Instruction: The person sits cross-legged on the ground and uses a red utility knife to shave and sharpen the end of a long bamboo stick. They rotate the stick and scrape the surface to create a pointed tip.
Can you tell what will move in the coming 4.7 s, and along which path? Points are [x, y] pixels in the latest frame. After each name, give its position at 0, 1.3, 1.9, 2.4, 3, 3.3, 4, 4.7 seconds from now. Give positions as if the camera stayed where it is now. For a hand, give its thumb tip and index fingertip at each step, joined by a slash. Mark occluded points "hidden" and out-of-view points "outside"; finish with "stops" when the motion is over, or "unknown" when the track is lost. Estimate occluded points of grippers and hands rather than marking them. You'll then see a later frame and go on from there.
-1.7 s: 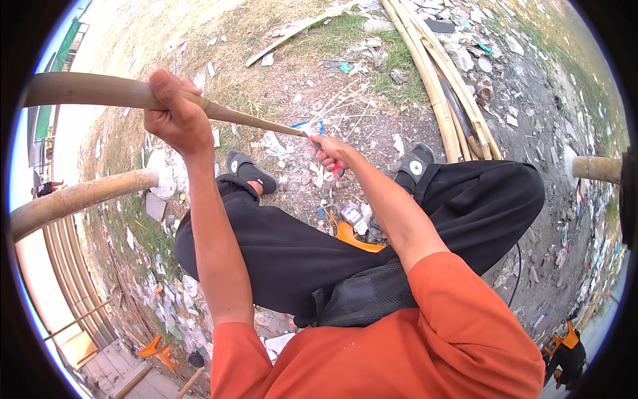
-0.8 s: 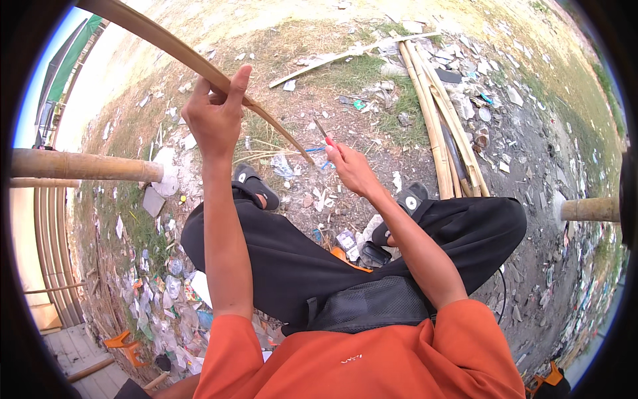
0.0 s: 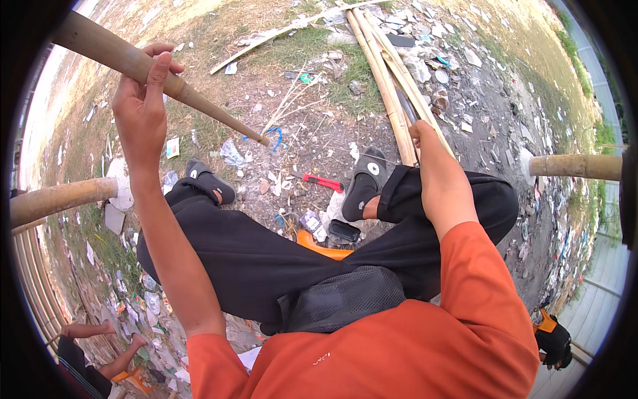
long split bamboo stick: [177, 88] [192, 117] [191, 118] [193, 119] [187, 125] [194, 123] [200, 119] [196, 113]
machete with wooden handle: hidden [306, 122] [282, 85] [284, 143] [268, 103] [298, 164] [288, 158] [291, 148]
left hand: [167, 55]/[173, 47] [142, 63]/[172, 85] [130, 65]/[158, 90] [128, 74]/[163, 91] [121, 81]/[154, 97] [119, 87]/[155, 104] [116, 83]/[159, 100] [121, 75]/[159, 95]
right hand: [415, 137]/[417, 137] [318, 159]/[319, 159] [293, 128]/[300, 136] [300, 163]/[305, 171] [297, 133]/[298, 149] [308, 167]/[317, 179] [301, 166]/[308, 177] [307, 161]/[313, 175]

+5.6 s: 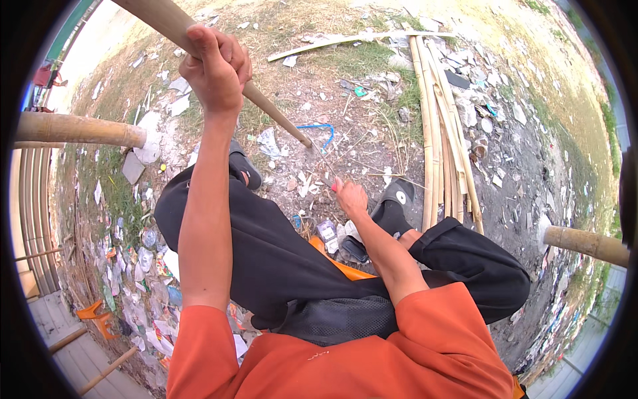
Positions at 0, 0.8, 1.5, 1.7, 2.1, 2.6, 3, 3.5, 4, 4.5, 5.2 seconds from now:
long split bamboo stick: [251, 92] [262, 90] [258, 84] [261, 85] [261, 83] [268, 81] [271, 83] [225, 23] [233, 14] [225, 7] [252, 73]
machete with wooden handle: [330, 169] [331, 134] [346, 143] [342, 138] [345, 115] [342, 121] [347, 128] [340, 142] [329, 137] stops
left hand: [198, 30]/[229, 60] [207, 24]/[235, 53] [199, 22]/[227, 56] [200, 21]/[229, 52] [202, 18]/[229, 50] [211, 15]/[239, 48] [211, 18]/[244, 52] [226, 20]/[253, 51] [248, 16]/[268, 46] [250, 21]/[260, 41] [243, 8]/[255, 32]
right hand: [338, 177]/[347, 186] [336, 166]/[336, 176] [338, 172]/[342, 184] [331, 168]/[335, 181] [325, 154]/[328, 170] [327, 159]/[332, 172] [325, 160]/[329, 175] [333, 176]/[338, 188] [346, 185]/[357, 174] [342, 223]/[350, 209] [346, 203]/[354, 203]

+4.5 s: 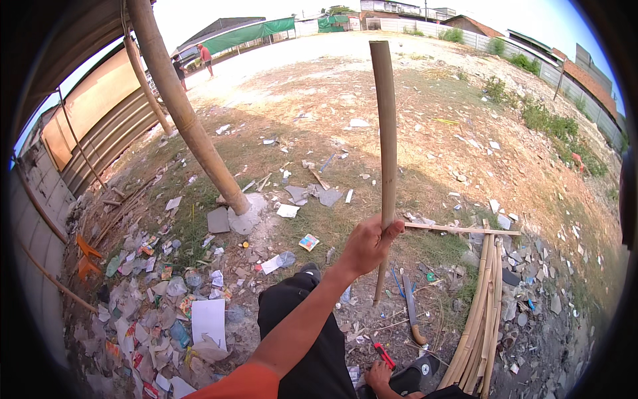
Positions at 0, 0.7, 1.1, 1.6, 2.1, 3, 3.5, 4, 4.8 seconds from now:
long split bamboo stick: [389, 195] [386, 251] [385, 250] [380, 234] [376, 244] [377, 255] [382, 260] [370, 261] [374, 270]
red utility knife: [384, 355] [381, 348] [380, 347] [394, 338] [401, 290] [376, 280] [382, 287] [375, 293] [382, 311]
left hand: [402, 220]/[396, 228] [406, 214]/[398, 224] [405, 214]/[394, 226] [395, 214]/[386, 198] [389, 221]/[399, 216] [391, 229]/[387, 237] [394, 231]/[388, 243] [379, 227]/[376, 241] [387, 245]/[376, 259]
right hand: [364, 370]/[376, 362] [378, 355]/[384, 358] [378, 359]/[387, 352] [392, 341]/[398, 338] [400, 298]/[401, 292] [375, 292]/[378, 294] [378, 294]/[378, 299] [373, 297]/[375, 300] [382, 315]/[379, 319]

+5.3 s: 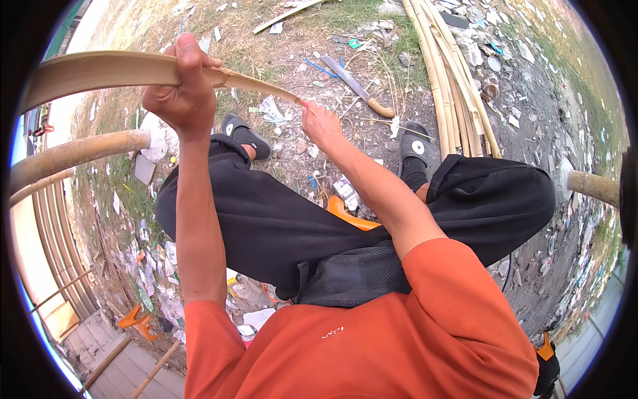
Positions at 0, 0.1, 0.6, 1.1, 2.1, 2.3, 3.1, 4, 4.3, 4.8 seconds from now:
long split bamboo stick: [219, 77] [209, 80] [207, 73] [194, 80] [205, 66] [207, 60] [209, 70] [201, 61] [210, 61] [214, 62]
red utility knife: [304, 104] [304, 108] [301, 107] [303, 120] [311, 105] [305, 98] [318, 114] [357, 120] stops
machete with wooden handle: [357, 88] [357, 88] [357, 88] [357, 88] [357, 88] [357, 88] [357, 88] [352, 86] [341, 72] [314, 108]
left hand: [184, 41]/[204, 57] [173, 45]/[195, 59] [180, 33]/[199, 49] [168, 48]/[189, 68] [179, 30]/[198, 48] [176, 25]/[199, 42] [171, 37]/[194, 58] [171, 29]/[189, 52] [170, 23]/[197, 47] [173, 15]/[198, 32]
right hand: [303, 109]/[311, 112] [301, 109]/[308, 112] [306, 114]/[314, 118] [313, 110]/[314, 124] [321, 101]/[323, 111] [314, 114]/[321, 115] [312, 112]/[314, 124] [367, 104]/[374, 99] [348, 101]/[358, 104] [328, 127]/[340, 128]

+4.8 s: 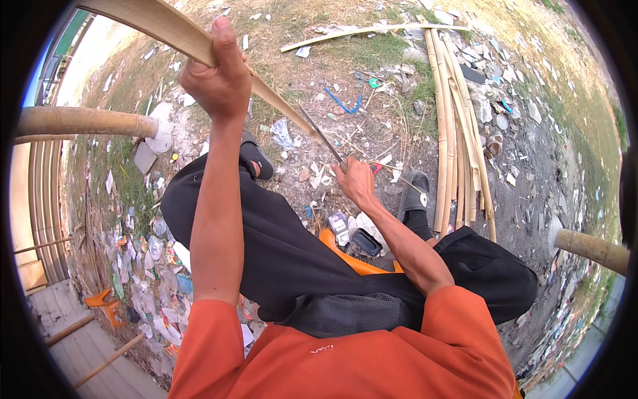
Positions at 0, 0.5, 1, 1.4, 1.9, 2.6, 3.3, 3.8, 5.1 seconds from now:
long split bamboo stick: [254, 84] [255, 81] [255, 86] [253, 84] [253, 80] [256, 86] [257, 86] [260, 93] [241, 88]
machete with wooden handle: [328, 144] [344, 158] [325, 147] [318, 122] [333, 128] [330, 153] [327, 148] [330, 166] [309, 133]
left hand: [227, 22]/[245, 47] [220, 25]/[241, 56] [217, 24]/[236, 52] [215, 22]/[231, 48] [214, 26]/[226, 42] [216, 23]/[226, 46] [217, 23]/[229, 44] [224, 22]/[237, 39] [193, 42]/[215, 61]
right hand: [337, 164]/[348, 168] [349, 184]/[358, 190] [337, 169]/[342, 173] [331, 161]/[338, 165] [343, 167]/[347, 173] [341, 169]/[344, 179] [338, 169]/[344, 175] [341, 179]/[347, 187] [324, 157]/[328, 169]

